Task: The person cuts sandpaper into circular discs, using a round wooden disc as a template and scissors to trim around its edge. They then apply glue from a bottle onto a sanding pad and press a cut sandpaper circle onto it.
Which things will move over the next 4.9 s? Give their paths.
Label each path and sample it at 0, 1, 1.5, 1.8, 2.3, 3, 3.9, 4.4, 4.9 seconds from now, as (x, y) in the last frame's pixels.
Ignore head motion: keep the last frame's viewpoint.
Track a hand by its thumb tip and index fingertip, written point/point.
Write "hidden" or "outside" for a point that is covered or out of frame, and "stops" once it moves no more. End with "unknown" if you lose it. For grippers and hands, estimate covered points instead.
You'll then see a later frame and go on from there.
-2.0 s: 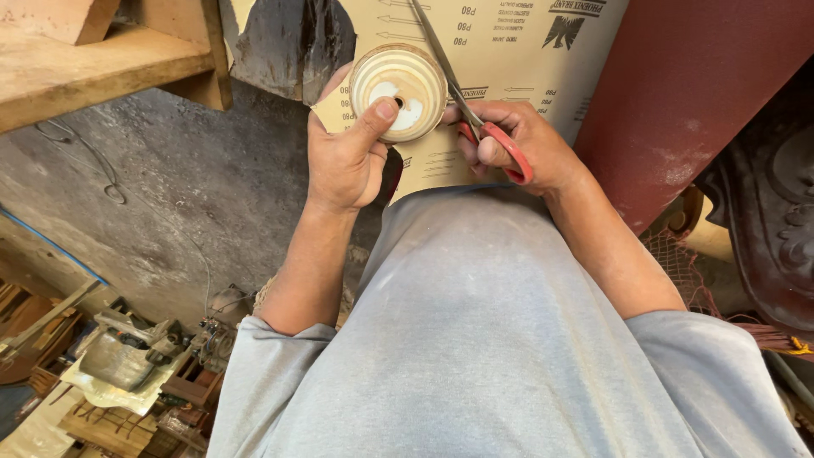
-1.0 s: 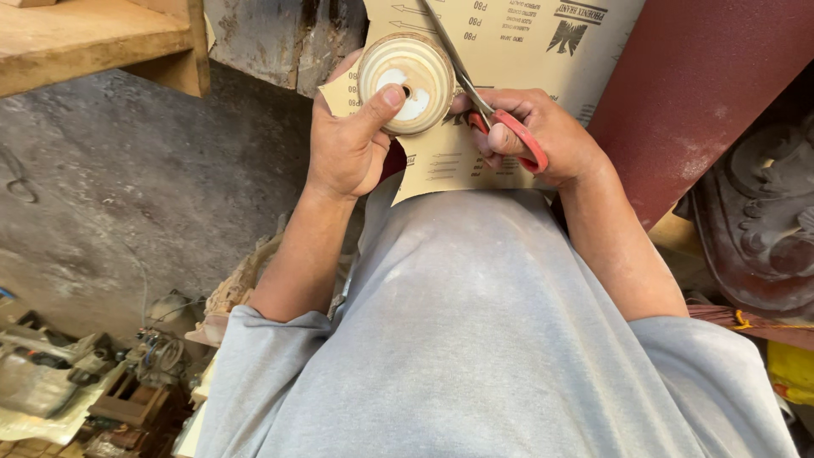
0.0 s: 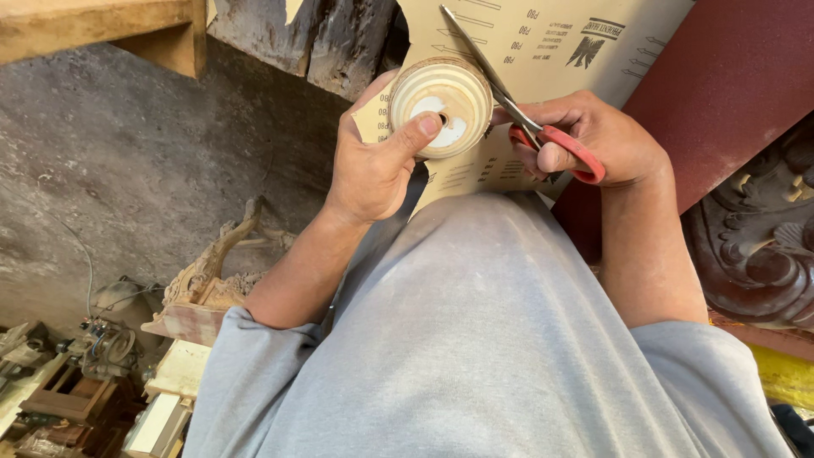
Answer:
round wooden disc with sandpaper piece: (440, 108) (433, 116) (427, 114) (426, 111) (429, 115) (436, 88) (445, 82) (439, 77) (413, 52)
red-handled scissors: (519, 117) (513, 117) (510, 108) (510, 107) (513, 101) (537, 50) outside hidden hidden
maroon sandpaper roll: (700, 108) (700, 108) (700, 108) (700, 108) (700, 108) (700, 108) (712, 65) outside outside
left hand: (431, 120)/(430, 71) (422, 131)/(422, 82) (419, 130)/(417, 79) (413, 126)/(418, 78) (413, 127)/(420, 81) (426, 103)/(434, 44) (434, 98)/(430, 10) (415, 94)/(415, 12) (398, 57)/outside
right hand: (551, 163)/(491, 125) (521, 163)/(488, 113) (524, 155)/(485, 109) (520, 162)/(486, 106) (535, 161)/(490, 105) (558, 118)/(515, 48) (752, 82)/outside outside unknown

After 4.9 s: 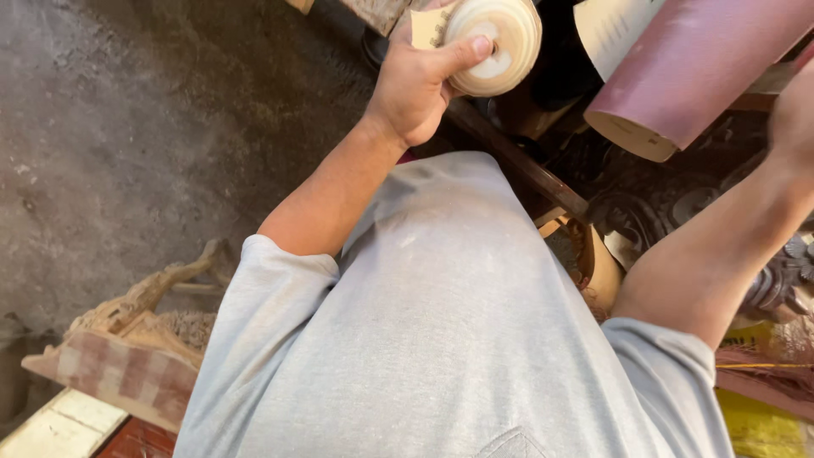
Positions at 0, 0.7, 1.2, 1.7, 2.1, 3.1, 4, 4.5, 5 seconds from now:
round wooden disc with sandpaper piece: (492, 45) outside outside (501, 7) outside outside outside outside outside
red-handled scissors: hidden outside outside outside outside (524, 62) (521, 57) (514, 73) (506, 74)
maroon sandpaper roll: (710, 91) (664, 35) stops
left hand: (484, 42)/outside outside outside outside outside outside outside outside outside

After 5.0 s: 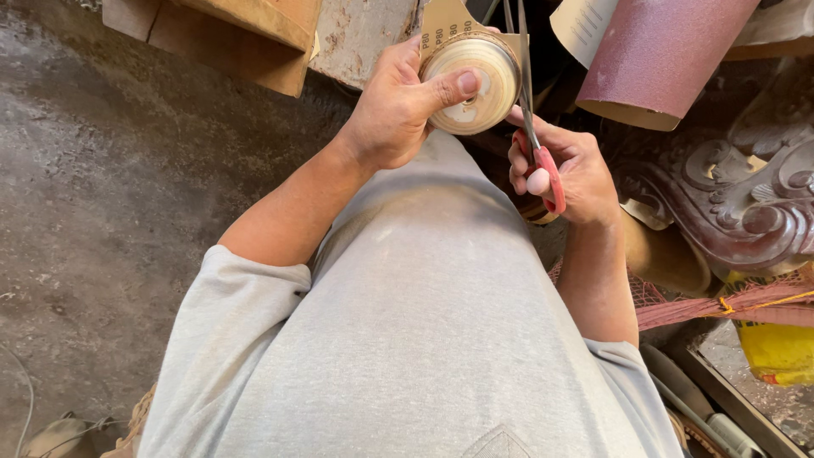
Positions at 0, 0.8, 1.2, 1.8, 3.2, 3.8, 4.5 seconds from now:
round wooden disc with sandpaper piece: (469, 84) (478, 99) (479, 107) (479, 114) (480, 121) (484, 130) (510, 105)
red-handled scissors: (529, 127) (536, 131) (537, 133) (535, 135) (537, 137) (540, 146) (582, 104)
left hand: (474, 79)/(490, 45) (483, 92)/(499, 71) (488, 104)/(505, 79) (494, 114)/(501, 88) (495, 123)/(504, 97) (497, 137)/(506, 116) (524, 107)/(531, 69)
right hand: (537, 184)/(510, 115) (540, 195)/(516, 121) (545, 197)/(520, 126) (544, 198)/(517, 128) (541, 195)/(522, 127) (544, 202)/(526, 139) (527, 121)/(562, 85)

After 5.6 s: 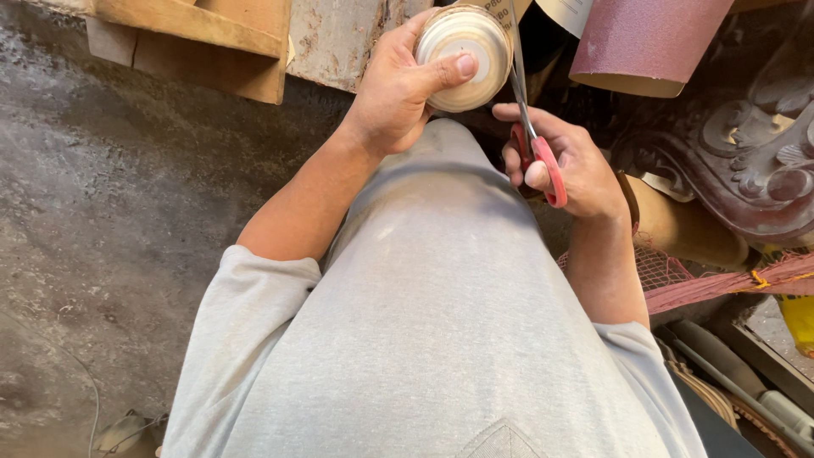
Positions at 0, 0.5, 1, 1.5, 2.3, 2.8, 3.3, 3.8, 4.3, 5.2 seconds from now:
round wooden disc with sandpaper piece: (464, 59) (464, 67) (467, 69) (468, 78) (471, 91) (473, 97) (474, 110) (476, 117) (473, 127) (473, 133)
red-handled scissors: (525, 117) (522, 106) (525, 109) (530, 115) (536, 114) (537, 116) (539, 122) (537, 123) (537, 131) (533, 136)
left hand: (470, 60)/(478, 23) (472, 71)/(481, 30) (472, 74)/(482, 31) (477, 87)/(488, 43) (481, 103)/(494, 62) (484, 111)/(499, 70) (487, 126)/(503, 85) (487, 135)/(504, 98) (486, 151)/(499, 114) (483, 160)/(497, 121)
right hand: (528, 178)/(500, 115) (516, 171)/(496, 94) (520, 175)/(503, 95) (534, 183)/(509, 102) (551, 185)/(518, 112) (554, 184)/(520, 114) (560, 189)/(518, 122) (560, 191)/(521, 125) (556, 201)/(520, 132) (553, 198)/(522, 142)

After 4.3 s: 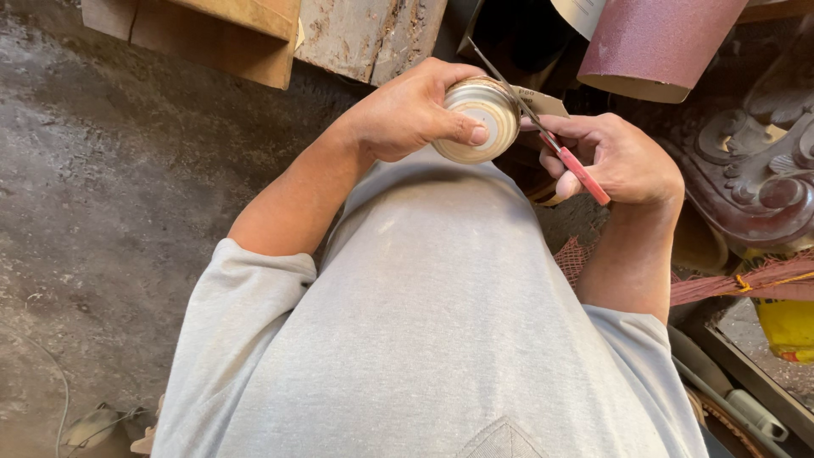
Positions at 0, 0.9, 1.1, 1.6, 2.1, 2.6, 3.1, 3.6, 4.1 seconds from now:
round wooden disc with sandpaper piece: (476, 120) (476, 126) (474, 129) (470, 134) (494, 110) (504, 56) (477, 51) (477, 50) (485, 57)
red-handled scissors: (539, 126) (535, 131) (535, 133) (534, 137) (552, 75) (584, 61) (529, 103) (525, 104) (537, 96)
left hand: (489, 144)/(503, 107) (485, 153)/(500, 114) (485, 155)/(502, 121) (479, 162)/(497, 125) (503, 128)/(508, 74) (509, 60)/(507, 24) (466, 53)/(468, 5) (466, 50)/(469, 4) (470, 54)/(475, 6)
right hand: (558, 197)/(521, 127) (555, 194)/(523, 138) (554, 200)/(521, 144) (547, 191)/(524, 139) (512, 119)/(538, 65) (533, 84)/(556, 50) (493, 172)/(519, 72) (478, 171)/(521, 67) (489, 158)/(528, 60)

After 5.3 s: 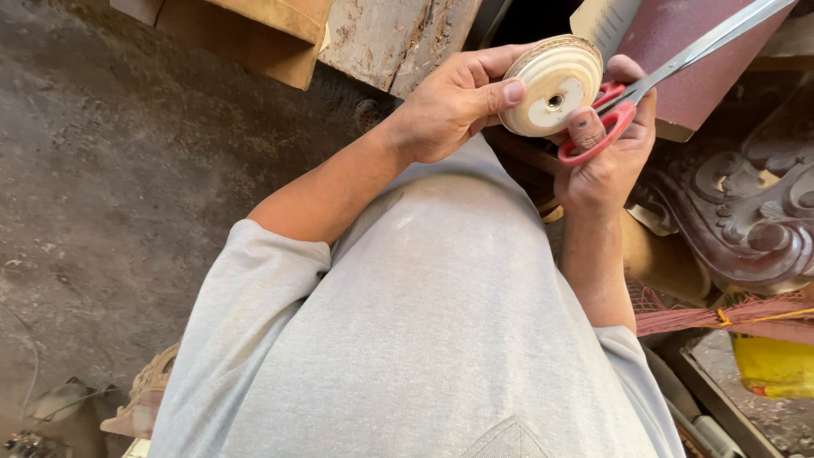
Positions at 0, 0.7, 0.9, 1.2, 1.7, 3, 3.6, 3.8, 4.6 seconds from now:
round wooden disc with sandpaper piece: (551, 87) (528, 65) (501, 70) (488, 84) (480, 102) (489, 122) (490, 116) (487, 116) (514, 121)
red-handled scissors: (636, 90) (597, 75) (589, 103) (550, 122) (538, 128) (546, 139) (543, 135) (541, 133) (560, 142)
left hand: (519, 87)/(556, 59) (524, 70)/(546, 33) (496, 68)/(521, 32) (482, 87)/(509, 51) (479, 109)/(505, 74) (482, 130)/(515, 105) (483, 124)/(512, 102) (484, 126)/(512, 99) (514, 133)/(538, 116)
right hand: (580, 112)/(614, 70) (547, 104)/(571, 57) (551, 149)/(564, 87) (520, 188)/(538, 99) (506, 196)/(531, 100) (522, 222)/(544, 112) (512, 216)/(544, 109) (514, 213)/(543, 112) (528, 222)/(564, 119)

